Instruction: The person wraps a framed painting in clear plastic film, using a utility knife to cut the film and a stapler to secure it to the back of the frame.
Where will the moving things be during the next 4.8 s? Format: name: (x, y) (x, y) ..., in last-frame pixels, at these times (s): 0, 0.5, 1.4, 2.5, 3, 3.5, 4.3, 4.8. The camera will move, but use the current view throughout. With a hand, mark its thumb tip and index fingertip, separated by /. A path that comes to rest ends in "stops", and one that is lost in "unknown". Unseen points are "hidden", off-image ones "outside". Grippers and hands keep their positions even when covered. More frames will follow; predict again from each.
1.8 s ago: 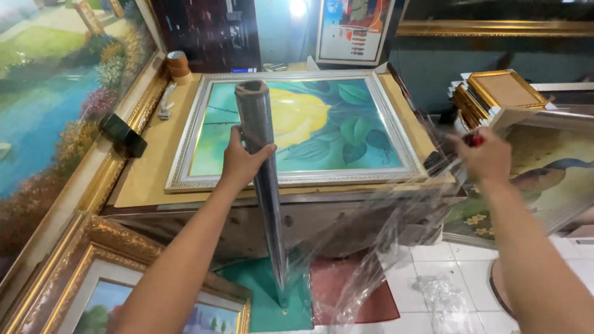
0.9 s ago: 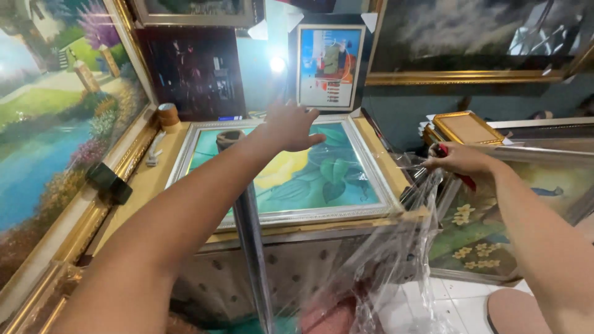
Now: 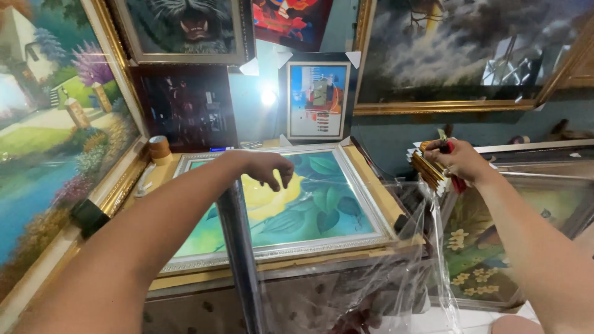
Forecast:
sheet of clear plastic film: (381, 260) (361, 254) (333, 235) (317, 249) (313, 253) (319, 266) (327, 282) (351, 304)
red utility knife: (449, 160) (409, 170) (303, 185) (282, 226) (279, 275) (280, 297) (279, 320) outside
left hand: (277, 190)/(287, 182) (283, 176)/(302, 174) (279, 169)/(305, 169) stops
right hand: (424, 156)/(428, 149) (391, 182)/(398, 172) (298, 188)/(296, 191) (278, 232)/(285, 238) (275, 280)/(280, 285) (275, 305)/(281, 305) (276, 325)/(279, 318) outside

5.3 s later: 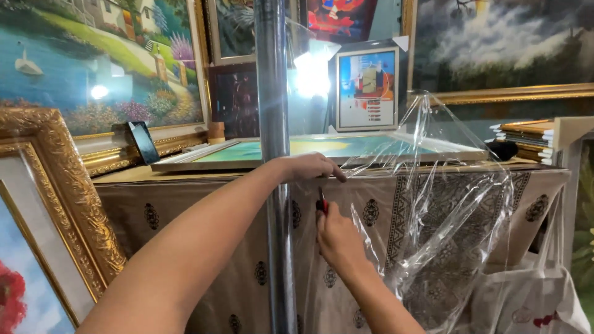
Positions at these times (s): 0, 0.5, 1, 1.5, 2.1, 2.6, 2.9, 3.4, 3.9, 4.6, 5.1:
sheet of clear plastic film: (427, 218) (412, 253) (421, 281) (456, 306) outside outside outside outside outside outside outside
red utility knife: (323, 206) (313, 289) outside outside outside outside outside outside outside outside outside
left hand: (328, 175)/(348, 182) (335, 180)/(345, 184) (325, 184)/(346, 179) (329, 306)/(330, 300) (329, 327)/(338, 331) (333, 310)/(352, 315) (341, 318)/(359, 315) outside/(338, 332) outside outside outside
right hand: (322, 217)/(324, 219) (311, 299)/(316, 302) outside outside outside outside outside outside outside outside outside

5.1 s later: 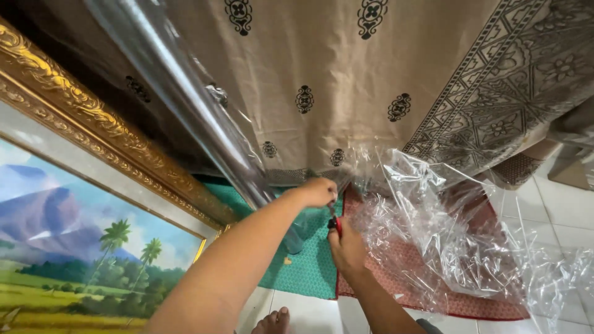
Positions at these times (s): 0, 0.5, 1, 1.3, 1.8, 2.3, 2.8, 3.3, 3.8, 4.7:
sheet of clear plastic film: (444, 232) (431, 230) (427, 226) (427, 229) (430, 244) (427, 240) (424, 238) (428, 243) outside hidden
red utility knife: (336, 225) (309, 227) (309, 226) (324, 233) (320, 230) (339, 251) (331, 244) (478, 247) outside hidden
left hand: (334, 196)/(335, 203) (323, 190)/(324, 196) (326, 182)/(329, 187) (327, 203)/(314, 177) (340, 193)/(342, 198) (332, 183)/(336, 182) (342, 175)/(344, 176) (372, 180)/(368, 178) outside unknown
right hand: (334, 231)/(335, 233) (306, 234)/(311, 227) (309, 233)/(315, 234) (321, 239)/(325, 237) (319, 236)/(322, 231) (336, 250)/(339, 254) (333, 248)/(338, 248) (378, 278)/(382, 280) outside unknown

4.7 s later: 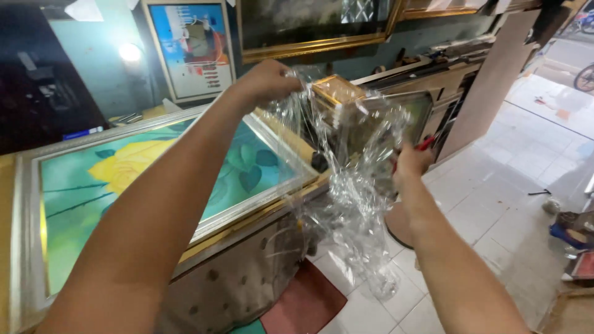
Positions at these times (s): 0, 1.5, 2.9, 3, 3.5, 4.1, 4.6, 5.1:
sheet of clear plastic film: (348, 176) (192, 166) stops
red utility knife: (422, 147) (132, 83) (302, 229) (302, 236) (301, 255) (320, 216) (328, 209) (363, 196)
scrap of tan tape: hidden (239, 227) (290, 241) (288, 241) (282, 245) (301, 224) (309, 213) (346, 197)
left hand: (305, 84)/(296, 89) (79, 153)/(79, 177) (239, 226)/(235, 218) (264, 235)/(255, 231) (280, 245)/(276, 241) (300, 224)/(292, 220) (297, 195)/(301, 199) (330, 181)/(343, 179)
right hand: (404, 140)/(410, 141) (127, 98)/(120, 88) (290, 228)/(295, 224) (290, 229)/(294, 228) (285, 244)/(289, 248) (300, 216)/(304, 215) (316, 214)/(318, 212) (347, 195)/(348, 201)

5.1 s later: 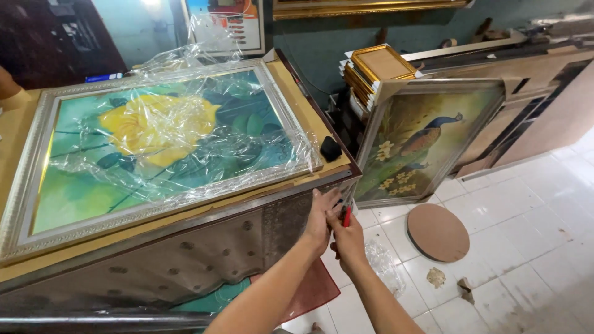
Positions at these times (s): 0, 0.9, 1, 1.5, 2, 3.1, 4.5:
red utility knife: (347, 218) (340, 222) (335, 219) (333, 215) (332, 226) (330, 229) (350, 153)
scrap of tan tape: (331, 212) (317, 210) (315, 209) (311, 196) (302, 193) hidden hidden
left hand: (313, 190)/(334, 187) (315, 209)/(323, 209) (314, 210)/(315, 200) (305, 205)/(306, 198) (302, 198)/(296, 194) (283, 214)/(280, 201) (313, 190)/(312, 188)
right hand: (326, 213)/(328, 219) (317, 213)/(322, 211) (311, 210)/(316, 208) (310, 204)/(313, 201) (317, 209)/(321, 205) (332, 206)/(327, 212) (358, 139)/(355, 148)

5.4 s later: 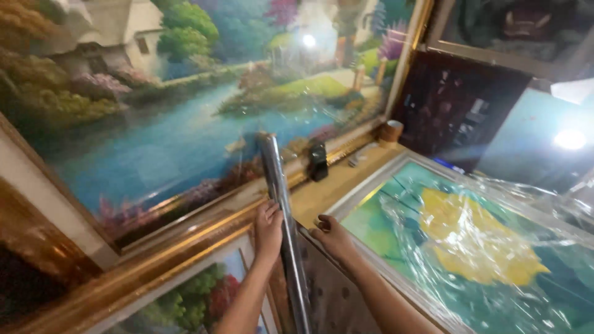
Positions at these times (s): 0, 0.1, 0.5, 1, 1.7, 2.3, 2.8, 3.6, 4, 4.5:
roll of clear plastic film: (289, 241) (283, 228) (278, 214) (261, 174) (341, 223) stops
sheet of clear plastic film: (483, 246) (483, 246) (483, 246) (483, 246) (483, 246) (483, 246) (480, 264) (469, 238) (472, 247) (456, 245)
left hand: (284, 211)/(273, 202) (278, 185)/(264, 173) (270, 157)/(257, 155) (273, 141)/(257, 123) (331, 237)/(340, 253) (426, 271)/(418, 264) (414, 234)/(401, 229) (586, 265)/outside (546, 313)/outside (437, 218)/(441, 260)
right hand: (308, 231)/(319, 217) (285, 204)/(305, 191) (268, 183)/(285, 160) (274, 164)/(285, 140) (383, 255)/(388, 258) outside outside outside (586, 297)/(558, 293) outside

